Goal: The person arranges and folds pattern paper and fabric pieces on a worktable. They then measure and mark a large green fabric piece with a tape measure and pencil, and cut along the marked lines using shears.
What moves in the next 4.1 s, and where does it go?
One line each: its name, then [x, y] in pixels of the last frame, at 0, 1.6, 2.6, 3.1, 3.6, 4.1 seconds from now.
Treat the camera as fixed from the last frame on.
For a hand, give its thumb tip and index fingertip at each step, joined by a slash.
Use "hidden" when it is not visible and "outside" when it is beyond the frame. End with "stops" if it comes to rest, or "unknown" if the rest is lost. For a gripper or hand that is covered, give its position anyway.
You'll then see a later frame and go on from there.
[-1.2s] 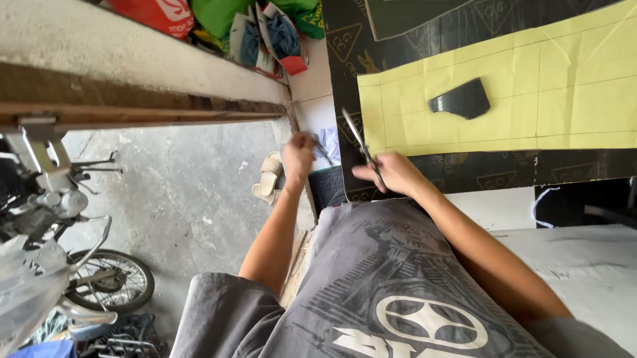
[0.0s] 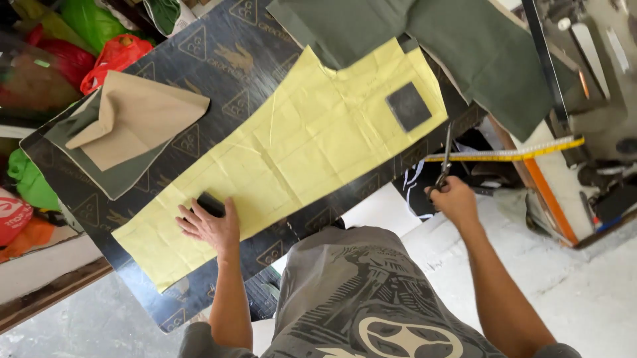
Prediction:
metal tailor's shears: [446, 162] hidden [486, 60] stops
yellow paper trouser pattern: [289, 154] [289, 154] [209, 215] [220, 216] stops
dark tapered stone weight: [210, 205] [203, 211] [186, 204] [212, 198] [220, 198] [220, 198]
left hand: [231, 202]/[193, 201] [234, 195]/[197, 216] [205, 206]/[169, 196] [232, 199]/[201, 189] [406, 112]/[410, 97] [446, 93]/[441, 65]
right hand: [429, 193]/[439, 187] [391, 67]/[383, 37] [276, 148]/[266, 142] [425, 123]/[429, 114] [437, 112]/[448, 108] [471, 129]/[472, 126]

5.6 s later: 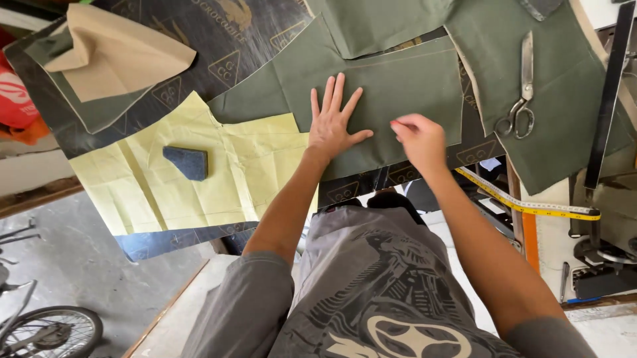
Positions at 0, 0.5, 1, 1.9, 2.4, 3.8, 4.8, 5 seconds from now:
red tailor's chalk: [395, 121] [372, 109] [390, 97] [446, 114] [436, 128] [440, 133] [376, 110] [374, 106]
green fabric trouser panel: [294, 87] [294, 87] [294, 87] [294, 87] [294, 87] [294, 87] [269, 91] [260, 94]
left hand: [373, 133]/[361, 87] [368, 131]/[357, 85] [371, 132]/[358, 84] [398, 124]/[392, 97] [442, 95]/[439, 97] [456, 94]/[450, 97] [367, 126]/[356, 92] [381, 130]/[362, 84]
right hand: [397, 127]/[397, 127] [372, 113]/[377, 118] [389, 99]/[393, 104] [445, 112]/[451, 112] [435, 127]/[438, 125] [438, 134]/[440, 131] [378, 109]/[380, 107] [377, 104]/[379, 108]

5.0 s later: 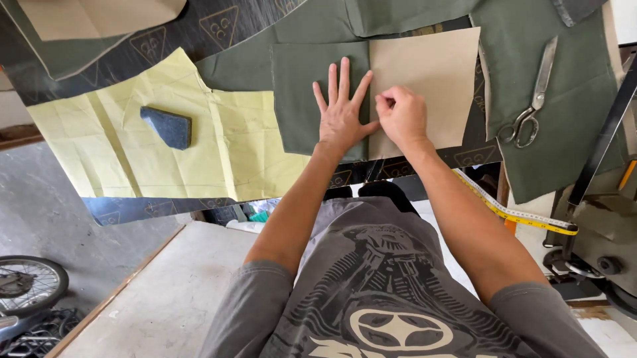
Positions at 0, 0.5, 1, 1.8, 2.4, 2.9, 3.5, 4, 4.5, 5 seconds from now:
yellow paper trouser pattern: [169, 139] [169, 139] [169, 139] [169, 139] [169, 139] [178, 145] [121, 129] [190, 153] [255, 141] [261, 143]
dark tapered stone weight: [168, 127] [168, 127] [168, 127] [168, 127] [168, 127] [151, 103] [100, 65] stops
red tailor's chalk: [379, 97] [382, 98] [400, 95] hidden hidden hidden hidden hidden [576, 107] [576, 107]
green fabric trouser panel: [259, 68] [259, 68] [259, 68] [312, 69] [271, 61] stops
left hand: [382, 124]/[370, 73] [383, 127]/[369, 72] [384, 126]/[369, 73] [332, 125]/[320, 112] [217, 135]/[174, 126] [175, 115]/[133, 85] [11, 203]/[54, 210] [3, 187]/[39, 163] [221, 165]/[208, 152] [323, 194]/[324, 163]
right hand: [382, 97]/[384, 101] [385, 103]/[387, 107] [398, 100]/[401, 105] [473, 104]/[473, 98] [464, 105]/[466, 91] [295, 157]/[306, 159] [223, 101]/[213, 70] [347, 166]/[345, 153] [349, 150]/[351, 137] [340, 141]/[348, 142]

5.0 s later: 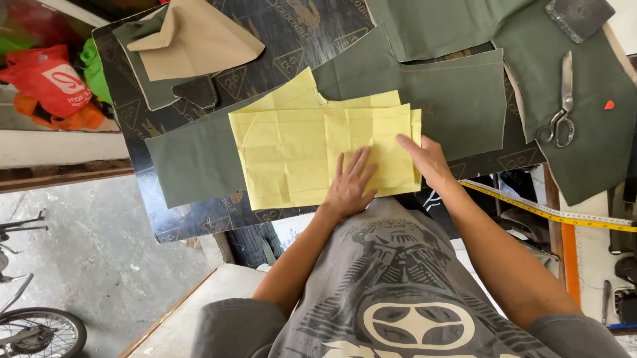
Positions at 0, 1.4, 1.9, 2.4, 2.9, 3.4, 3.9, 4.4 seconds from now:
yellow paper trouser pattern: [323, 149] [328, 144] [325, 81] [340, 130] [331, 141] [423, 165] outside outside
green fabric trouser panel: [358, 78] [358, 78] [358, 78] [358, 78] [358, 78] [358, 78] [358, 78] [318, 114]
left hand: [380, 194]/[380, 165] [325, 154]/[310, 128] [298, 79]/[299, 84] [311, 164]/[304, 164] [313, 162]/[306, 163] [367, 189]/[394, 173] [332, 159]/[321, 145] [212, 176]/[194, 183]
right hand: [399, 136]/[403, 142] [369, 135]/[373, 135] [388, 82]/[393, 74] [388, 163]/[396, 168] [360, 165]/[366, 166] [382, 164]/[382, 161] [579, 336]/[584, 315] [461, 154]/[471, 133]

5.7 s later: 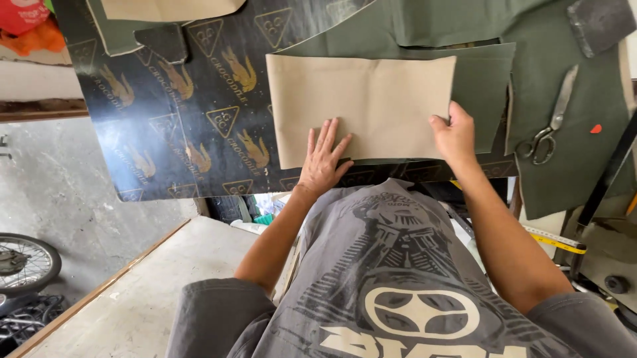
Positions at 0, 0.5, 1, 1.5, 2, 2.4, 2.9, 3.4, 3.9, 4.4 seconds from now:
green fabric trouser panel: [478, 94] [454, 97] [453, 91] [457, 91] [460, 92] [459, 90] [393, 108] [389, 106] [428, 82] [465, 80]
beige fabric trouser panel: [358, 107] [349, 112] [350, 112] [350, 111] [350, 112] [351, 112] [305, 112] [293, 117] stops
left hand: [354, 163]/[351, 135] [435, 113]/[422, 107] [429, 114]/[421, 112] [429, 116]/[422, 112] [425, 119]/[422, 113] [431, 115]/[425, 113] [256, 126]/[254, 125] [299, 118]/[278, 105] [473, 125]/[468, 110] [431, 102]/[423, 105]
right hand: [433, 120]/[438, 104] [436, 135]/[433, 116] [433, 120]/[429, 116] [432, 120]/[430, 120] [434, 114]/[431, 115] [432, 114]/[429, 116] [454, 112]/[454, 110] [491, 110]/[485, 111] [511, 97]/[485, 102] [488, 112]/[489, 107]

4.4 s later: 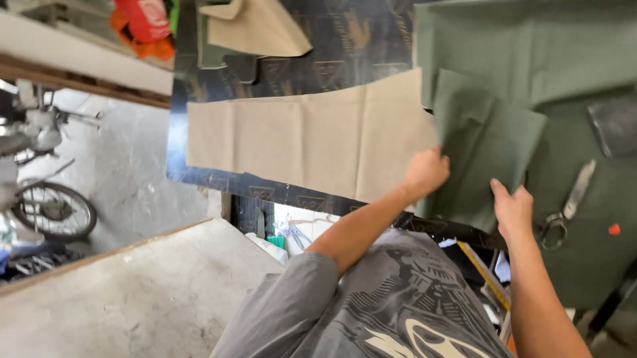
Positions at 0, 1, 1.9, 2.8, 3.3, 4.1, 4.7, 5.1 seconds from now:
green fabric trouser panel: [483, 149] hidden [241, 55] stops
beige fabric trouser panel: [318, 139] [320, 140] [316, 142] [312, 85] [315, 100] [336, 110] [344, 96] [344, 96]
left hand: [444, 158]/[437, 160] [201, 146]/[172, 147] [195, 141]/[191, 145] [262, 237]/[263, 237] [289, 226]/[284, 235] [347, 173]/[349, 148] [353, 182]/[353, 157] [352, 182]/[358, 162]
right hand: [496, 180]/[500, 177] [194, 38]/[221, 25] [377, 189]/[404, 169] [393, 12]/outside [319, 199]/[319, 175] [344, 235]/[355, 217] [367, 232]/[371, 211] [398, 215]/[401, 205]

